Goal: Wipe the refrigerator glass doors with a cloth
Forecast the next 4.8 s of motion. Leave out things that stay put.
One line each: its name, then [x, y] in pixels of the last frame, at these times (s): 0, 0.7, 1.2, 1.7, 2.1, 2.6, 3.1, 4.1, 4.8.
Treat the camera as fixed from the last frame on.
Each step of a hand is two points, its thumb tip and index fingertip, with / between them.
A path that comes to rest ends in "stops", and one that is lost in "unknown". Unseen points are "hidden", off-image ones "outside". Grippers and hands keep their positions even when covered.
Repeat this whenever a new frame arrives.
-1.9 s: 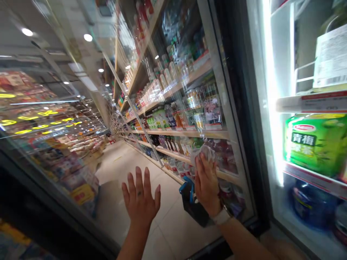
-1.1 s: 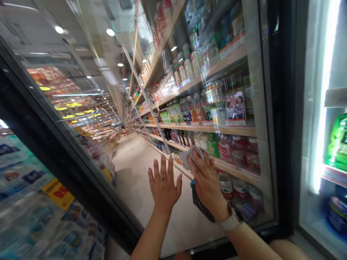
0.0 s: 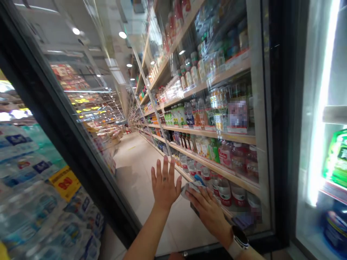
light grey cleaning cloth: [190, 191] [172, 170] [154, 146] [168, 181] [172, 184] [182, 171] [178, 169] [208, 161] [229, 153]
left hand: [178, 174]/[172, 161] [152, 177]/[137, 167] [151, 176]/[136, 165] [152, 179]/[136, 165] [152, 176]/[137, 163] [152, 175]/[136, 164] [152, 175]/[136, 164] [183, 172]/[176, 159] [183, 172]/[177, 159]
right hand: [200, 202]/[184, 193] [184, 183]/[167, 174] [167, 160]/[148, 153] [179, 192]/[162, 188] [183, 192]/[167, 190] [194, 182]/[175, 175] [191, 180]/[176, 173] [208, 177]/[203, 162] [223, 170]/[222, 154]

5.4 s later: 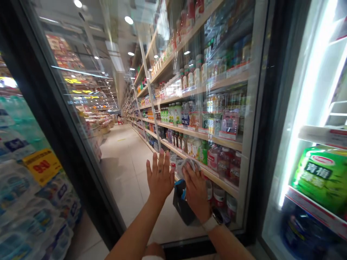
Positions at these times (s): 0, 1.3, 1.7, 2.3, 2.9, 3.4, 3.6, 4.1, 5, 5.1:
light grey cleaning cloth: [188, 167] [236, 154] [201, 160] [215, 160] [197, 166] [220, 158] [249, 157] [185, 166] [210, 156] [186, 163]
left hand: [171, 168]/[168, 154] [172, 167]/[169, 155] [173, 168]/[169, 154] [172, 168]/[168, 155] [172, 168]/[168, 155] [172, 167]/[168, 155] [172, 167]/[168, 155] [171, 168]/[168, 155] [143, 171]/[136, 158] [144, 171]/[136, 159]
right hand: [191, 182]/[185, 169] [226, 167]/[233, 152] [196, 176]/[197, 162] [209, 175]/[210, 161] [188, 178]/[192, 166] [215, 173]/[216, 158] [237, 167]/[247, 154] [184, 181]/[183, 167] [202, 172]/[206, 156] [185, 180]/[182, 165]

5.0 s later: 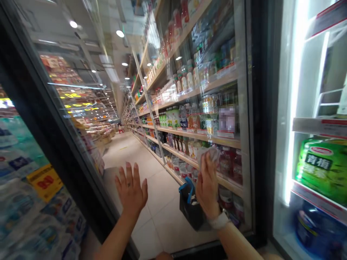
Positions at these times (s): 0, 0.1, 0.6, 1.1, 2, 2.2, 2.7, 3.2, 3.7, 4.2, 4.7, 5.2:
light grey cleaning cloth: [208, 157] [185, 166] [159, 197] [212, 160] [211, 158] [215, 156] [171, 177] [223, 159] [178, 186] [249, 160] [204, 168] [196, 173]
left hand: [144, 178]/[135, 166] [144, 178]/[135, 167] [144, 180]/[136, 167] [146, 183]/[136, 168] [145, 180]/[136, 168] [154, 183]/[145, 171] [167, 189]/[162, 176] stops
right hand: [202, 174]/[204, 158] [186, 184]/[181, 169] [169, 208]/[155, 201] [205, 175]/[207, 159] [205, 175]/[205, 160] [205, 172]/[210, 156] [174, 193]/[168, 180] [216, 175]/[218, 160] [186, 201]/[176, 189] [236, 174]/[243, 159] [198, 184]/[200, 170] [198, 187]/[191, 174]

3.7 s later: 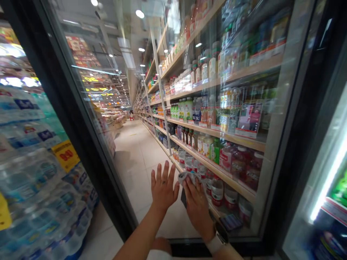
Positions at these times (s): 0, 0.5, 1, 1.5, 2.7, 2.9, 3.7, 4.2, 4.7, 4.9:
light grey cleaning cloth: [187, 180] [276, 166] [218, 166] [208, 169] [235, 171] [270, 171] [185, 181] [269, 172] [189, 178] [191, 175]
right hand: [193, 195]/[186, 182] [255, 178]/[268, 163] [210, 181]/[215, 167] [208, 184]/[203, 170] [227, 185]/[228, 170] [252, 183]/[265, 169] [196, 197]/[184, 185] [248, 181]/[264, 170] [191, 194]/[185, 181] [202, 193]/[189, 179]

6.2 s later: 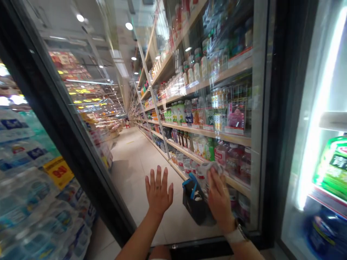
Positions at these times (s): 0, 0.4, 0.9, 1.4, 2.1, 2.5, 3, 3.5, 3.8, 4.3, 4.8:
light grey cleaning cloth: [211, 170] [255, 166] [181, 177] [236, 164] [180, 183] [204, 174] [225, 165] [182, 176] [247, 163] [209, 169] [180, 179]
left hand: [169, 182]/[166, 171] [171, 183]/[166, 172] [170, 185]/[166, 172] [171, 184]/[166, 172] [172, 188]/[166, 172] [172, 185]/[166, 172] [173, 187]/[166, 172] stops
right hand: [214, 187]/[209, 174] [242, 179]/[253, 166] [184, 194]/[178, 182] [228, 181]/[234, 167] [181, 199]/[174, 188] [209, 190]/[203, 176] [213, 180]/[222, 167] [190, 192]/[182, 180] [238, 179]/[245, 164] [202, 186]/[204, 172] [186, 195]/[179, 183]

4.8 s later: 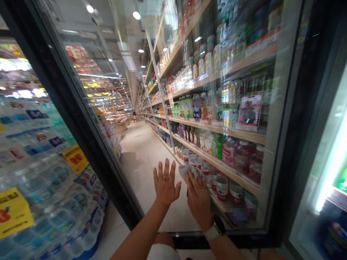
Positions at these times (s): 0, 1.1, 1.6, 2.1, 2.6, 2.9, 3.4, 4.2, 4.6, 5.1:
light grey cleaning cloth: [188, 173] [189, 165] [171, 182] [207, 138] [162, 175] [166, 175] [155, 156] [163, 143] [170, 166] [177, 139]
left hand: [179, 181]/[173, 165] [151, 170]/[140, 157] [151, 169]/[141, 157] [151, 171]/[140, 160] [153, 173]/[141, 159] [153, 173]/[141, 160] [153, 175]/[141, 161] [153, 176]/[140, 163] unknown
right hand: [192, 188]/[186, 176] [191, 184]/[185, 170] [182, 196]/[169, 186] [197, 156]/[201, 140] [173, 189]/[155, 180] [175, 184]/[158, 176] [162, 168]/[148, 157] [163, 161]/[157, 143] [176, 176]/[165, 165] [184, 154]/[171, 139]

